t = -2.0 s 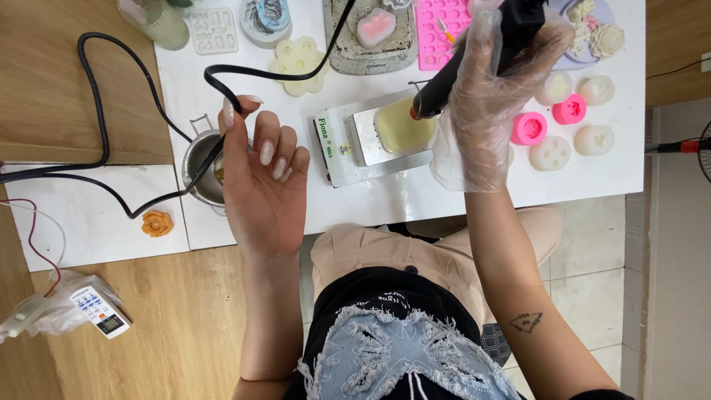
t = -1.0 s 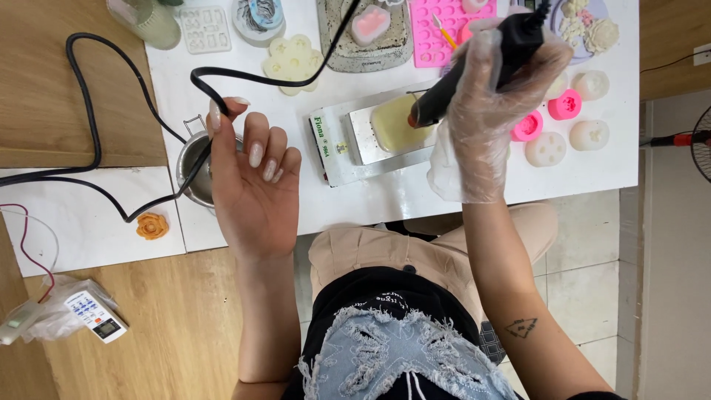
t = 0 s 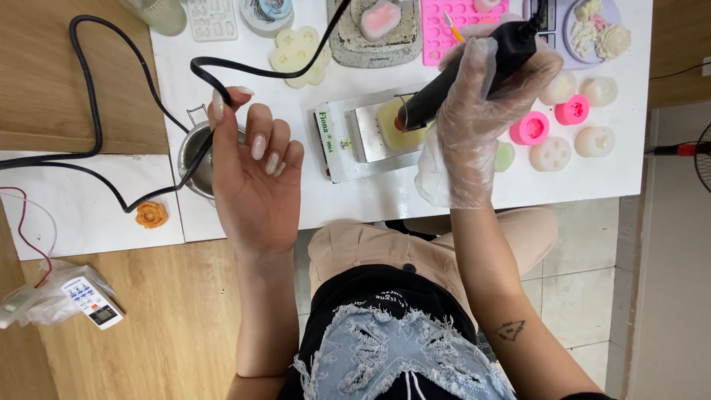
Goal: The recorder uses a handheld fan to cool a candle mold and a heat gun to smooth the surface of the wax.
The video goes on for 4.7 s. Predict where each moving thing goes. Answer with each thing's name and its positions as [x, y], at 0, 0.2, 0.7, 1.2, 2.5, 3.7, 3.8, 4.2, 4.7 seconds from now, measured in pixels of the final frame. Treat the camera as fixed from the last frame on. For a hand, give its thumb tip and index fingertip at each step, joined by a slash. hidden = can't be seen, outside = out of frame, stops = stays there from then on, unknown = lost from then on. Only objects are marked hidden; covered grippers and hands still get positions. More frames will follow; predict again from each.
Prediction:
black heat gun with red nozzle: [467, 76] [487, 64] [464, 63] [458, 59] [457, 67] [494, 109] [504, 108] [484, 116] [515, 94]
left hand: [215, 112]/[246, 110] [212, 113]/[243, 111] [204, 112]/[235, 108] [202, 112]/[232, 108] [199, 114]/[231, 112] [209, 117]/[241, 114] [217, 114]/[247, 114] [217, 115]/[246, 113] [225, 113]/[255, 114]
right hand: [484, 40]/[511, 48] [503, 24]/[527, 38] [478, 30]/[504, 39] [487, 25]/[506, 40] [479, 31]/[505, 36] [529, 80]/[545, 88] [550, 79]/[561, 88] [516, 90]/[534, 96] [553, 64]/[569, 72]

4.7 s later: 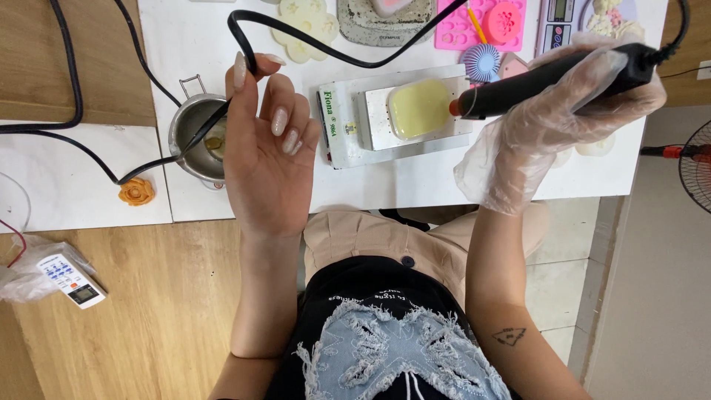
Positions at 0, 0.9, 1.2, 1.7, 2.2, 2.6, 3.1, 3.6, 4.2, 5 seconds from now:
black heat gun with red nozzle: [547, 86] [534, 52] [533, 50] [539, 57] [544, 64] [552, 65] [609, 106] [341, 214] [113, 228] [76, 243]
left hand: [239, 81]/[273, 84] [233, 79]/[268, 81] [238, 76]/[273, 78] [242, 77]/[278, 79] [242, 77]/[279, 82] [241, 81]/[274, 80] [257, 93]/[288, 92] [258, 206]/[278, 223] [93, 232]/[128, 217] [35, 277]/[64, 232]
right hand: [596, 55]/[607, 66] [588, 20]/[597, 33] [587, 16]/[592, 31] [600, 11]/[594, 39] [611, 26]/[612, 40] [614, 31]/[626, 40] [608, 118]/[697, 104] [292, 313]/[276, 356] [271, 238]/[247, 246] [342, 169]/[345, 147]

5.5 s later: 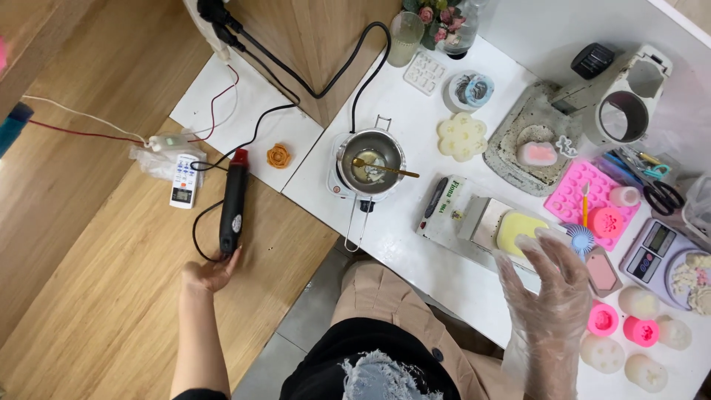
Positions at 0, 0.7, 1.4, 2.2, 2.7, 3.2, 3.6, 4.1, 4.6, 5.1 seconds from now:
black heat gun with red nozzle: [233, 203] [334, 200] hidden hidden hidden hidden hidden hidden hidden hidden
left hand: [192, 258]/[226, 245] [478, 192]/[492, 200] [607, 192]/[610, 181] [708, 254]/outside [631, 231]/[665, 202] [681, 200]/[684, 175] [699, 193]/outside outside [710, 303]/[701, 289] outside
right hand: [500, 259]/[528, 244] [620, 307]/[664, 309] [662, 333]/[680, 329] outside outside [672, 238]/[683, 231] [658, 272]/[670, 267] [627, 325]/[644, 318] [562, 328]/[572, 326] [561, 356]/[571, 355]

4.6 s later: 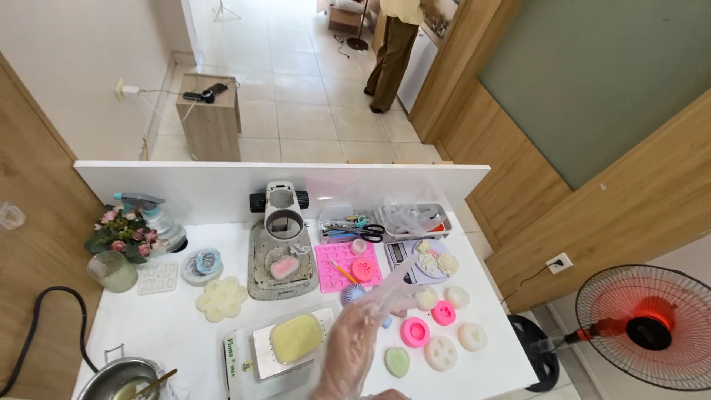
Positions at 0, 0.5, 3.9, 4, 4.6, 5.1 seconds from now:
left hand: [375, 314]/[377, 302] [361, 308]/[373, 273] [195, 338]/[257, 274] [184, 350]/[248, 284] outside/[200, 316] outside/[270, 352]
right hand: [370, 391]/[369, 385] outside outside outside outside outside

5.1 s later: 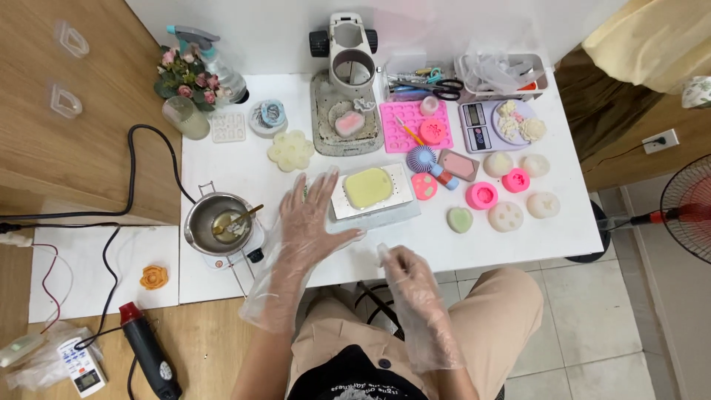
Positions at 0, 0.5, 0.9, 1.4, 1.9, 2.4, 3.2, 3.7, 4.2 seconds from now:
blue handheld fan: [429, 166] [429, 166] [429, 166] [429, 166] [429, 166] [421, 157] [435, 161] [397, 192] [376, 197]
left hand: [363, 234]/[329, 168] [369, 220]/[337, 162] [369, 212]/[342, 160] [367, 210]/[345, 160] [367, 208]/[346, 159] [368, 205]/[346, 158] [368, 209]/[348, 162] [377, 210]/[342, 157] [367, 208]/[346, 161]
right hand: [378, 254]/[378, 272] [411, 216]/[412, 198] [398, 204]/[395, 177] [394, 200]/[390, 183] [396, 205]/[392, 188] [439, 170]/[438, 159] [453, 161]/[421, 179] [388, 203]/[393, 211] [365, 213]/[374, 210]

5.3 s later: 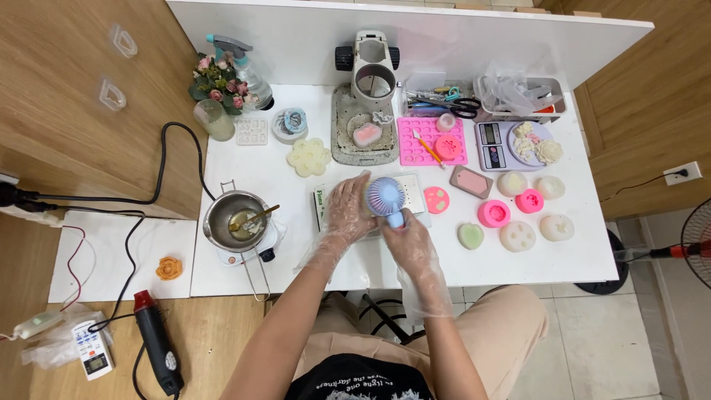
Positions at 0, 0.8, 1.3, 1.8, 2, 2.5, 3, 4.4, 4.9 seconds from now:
blue handheld fan: [388, 202] [401, 197] [400, 195] [400, 195] [400, 196] [409, 200] [401, 201] [411, 201] [435, 203]
right hand: [381, 219]/[393, 219] [382, 233]/[394, 212] [395, 222]/[392, 212] [411, 214]/[393, 210] [416, 213]/[394, 214] [439, 211]/[396, 217] [432, 210]/[392, 218] [391, 221]/[399, 223] [419, 215]/[416, 225]

